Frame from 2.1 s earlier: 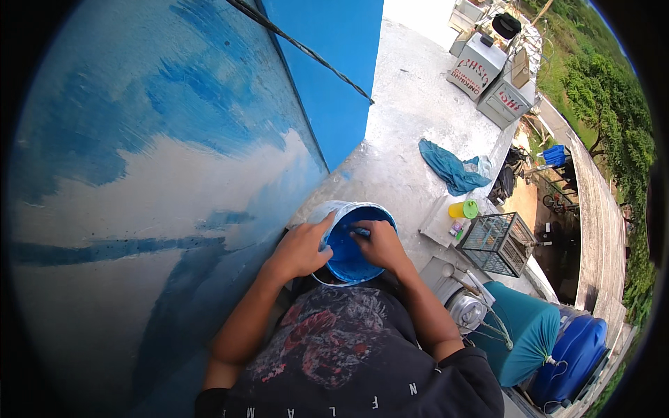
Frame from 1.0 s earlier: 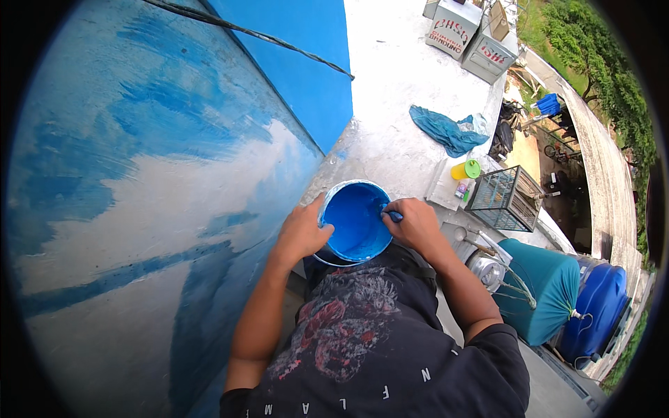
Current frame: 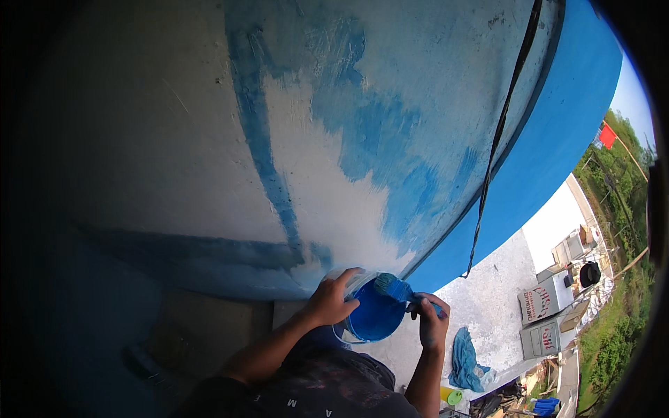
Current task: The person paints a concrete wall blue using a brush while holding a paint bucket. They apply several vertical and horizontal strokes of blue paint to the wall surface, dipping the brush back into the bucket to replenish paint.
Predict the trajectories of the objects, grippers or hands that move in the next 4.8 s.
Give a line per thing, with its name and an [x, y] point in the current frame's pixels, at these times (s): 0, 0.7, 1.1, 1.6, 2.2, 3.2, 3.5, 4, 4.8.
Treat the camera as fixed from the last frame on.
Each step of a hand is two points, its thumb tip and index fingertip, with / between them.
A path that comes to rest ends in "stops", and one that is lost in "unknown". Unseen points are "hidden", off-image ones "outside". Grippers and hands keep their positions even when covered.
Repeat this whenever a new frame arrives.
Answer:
white paint bucket: [372, 308] [326, 251] [340, 254] [334, 245] [278, 222] [249, 231] [242, 235] [232, 240] [250, 233]
blue paintbrush: [406, 294] [401, 212] [415, 200] [430, 198] [366, 176] [326, 125] [317, 145] [307, 143] [325, 134]
left hand: [353, 302]/[357, 271] [273, 241]/[250, 210] [268, 281]/[271, 247] [219, 268]/[271, 246] [183, 248]/[232, 251] [173, 253]/[214, 253] [160, 259]/[203, 259] [158, 261]/[198, 264] [176, 266]/[212, 268]
right hand: [422, 301]/[416, 296] [427, 244]/[411, 225] [444, 235]/[421, 222] [464, 239]/[436, 222] [403, 205]/[383, 189] [329, 169]/[330, 143] [320, 163]/[320, 147] [311, 174]/[312, 151] [330, 137]/[332, 136]

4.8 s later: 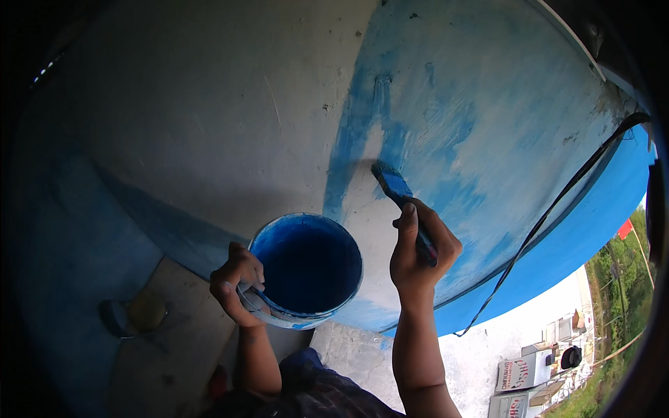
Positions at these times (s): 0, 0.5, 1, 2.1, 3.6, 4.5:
white paint bucket: [304, 269] [300, 269] [295, 268] [290, 269] stops
blue paintbrush: [402, 201] [436, 180] [406, 182] [424, 146] [395, 224] [412, 235]
left hand: [222, 282]/[253, 288] [219, 281]/[252, 286] [221, 278]/[250, 285] [221, 274]/[250, 283] [221, 273]/[244, 282] [223, 267]/[244, 278]
right hand: [409, 207]/[406, 202] [437, 197]/[438, 185] [400, 203]/[408, 189] [407, 181]/[421, 159] [384, 248]/[391, 230] [398, 255]/[412, 239]

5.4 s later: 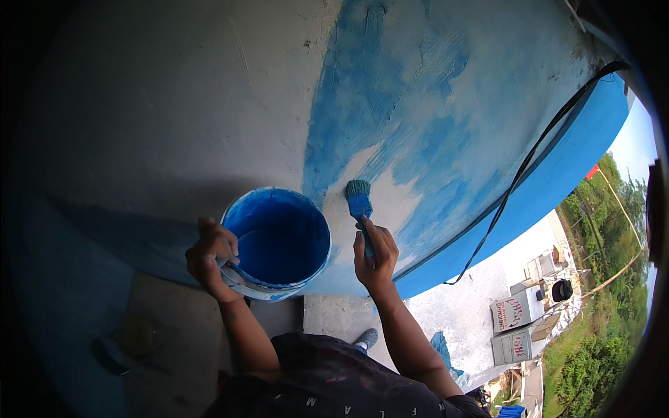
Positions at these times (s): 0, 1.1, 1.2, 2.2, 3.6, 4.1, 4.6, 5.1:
white paint bucket: [275, 242] [272, 242] [270, 240] [266, 244] [270, 253] [307, 271] [320, 289] [344, 291]
blue paintbrush: [362, 214] [340, 239] [337, 242] [353, 209] [400, 210] [377, 246] [367, 307] [363, 298]
left hand: [203, 254]/[231, 261] [201, 250]/[226, 258] [202, 249]/[227, 258] [200, 247]/[224, 259] [195, 239]/[219, 256] [253, 247]/[254, 262] [310, 279]/[289, 279] [327, 277]/[300, 278]
right hand: [363, 232]/[368, 213] [342, 239]/[343, 233] [338, 243]/[340, 241] [355, 225]/[353, 211] [406, 212]/[402, 204] [380, 249]/[380, 243] [368, 315]/[362, 301] [356, 303]/[352, 291]

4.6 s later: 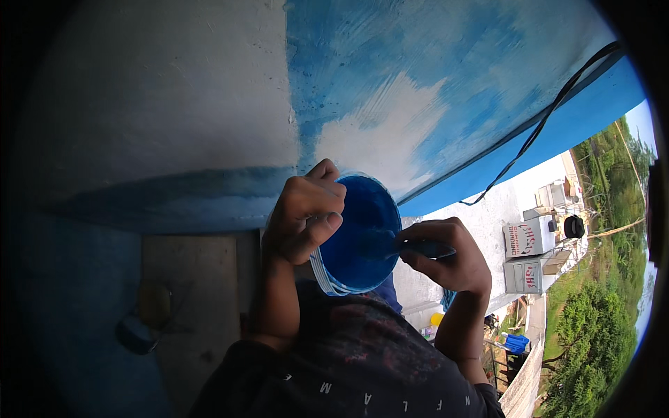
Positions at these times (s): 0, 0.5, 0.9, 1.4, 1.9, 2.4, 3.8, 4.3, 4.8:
white paint bucket: [355, 234] [385, 234] [425, 211] [407, 206] [361, 223] [363, 233] [312, 239] [316, 229] [332, 237]
blue paintbrush: [406, 246] [397, 233] [453, 228] [431, 220] [428, 216] [419, 237] [368, 238] [409, 158] [444, 147]
left hand: [344, 226]/[313, 223] [368, 223]/[328, 222] [413, 196]/[371, 203] [380, 191]/[361, 203] [322, 199]/[318, 212] [311, 209]/[329, 211] [258, 237]/[276, 229] [250, 216]/[272, 221] [278, 227]/[287, 211]
right hand: [407, 255]/[399, 239] [390, 240]/[384, 225] [455, 236]/[452, 226] [452, 228]/[439, 218] [429, 239]/[430, 227] [402, 266]/[405, 253] [375, 251]/[387, 234] [409, 169]/[413, 157] [440, 159]/[445, 147]

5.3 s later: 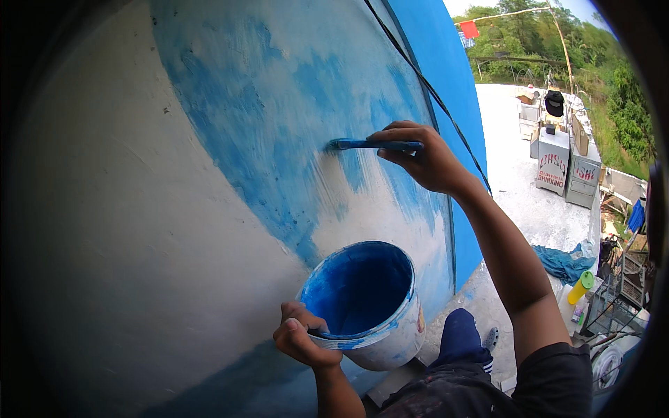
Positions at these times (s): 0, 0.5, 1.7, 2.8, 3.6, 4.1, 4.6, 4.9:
white paint bucket: [362, 303] [356, 313] [357, 329] [342, 345] [342, 345] [344, 348] [349, 350] [348, 352]
blue paintbrush: [371, 144] [369, 127] [356, 115] [359, 218] [303, 108] [332, 124] [389, 278] [354, 147]
left hand: [311, 327]/[297, 310] [305, 317]/[327, 323] [322, 344]/[338, 348] [309, 365]/[327, 371] stops
right hand: [380, 155]/[371, 145] [382, 137]/[368, 121] [375, 126]/[359, 111] [371, 222]/[358, 214] [333, 113]/[317, 105] [349, 120]/[336, 117] [402, 282]/[395, 282] [376, 160]/[368, 155]

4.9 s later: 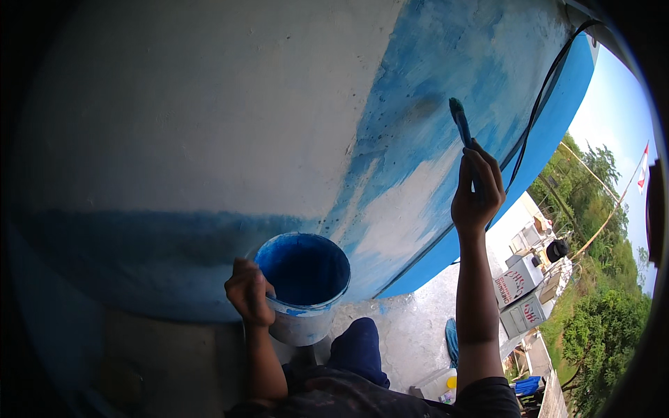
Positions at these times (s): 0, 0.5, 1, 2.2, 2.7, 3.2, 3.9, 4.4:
white paint bucket: [301, 285] [300, 283] [297, 286] [294, 288] [291, 289] [292, 289] [322, 301] [379, 328]
blue paintbrush: [463, 132] [359, 227] [379, 208] [437, 164] [355, 252] [451, 166] [374, 279] [424, 327]
left hand: [259, 276]/[267, 292] [263, 276]/[268, 291] [263, 279]/[267, 295] [262, 283]/[264, 298] [269, 285]/[266, 300] [267, 289]/[266, 302] [297, 291]/[292, 304] [359, 322]/[348, 330]
right hand: [467, 156]/[467, 147] [369, 246]/[364, 240] [379, 235]/[373, 232] [439, 190]/[437, 183] [361, 273]/[357, 269] [463, 185]/[459, 177] [374, 288]/[375, 281] [426, 332]/[428, 323]

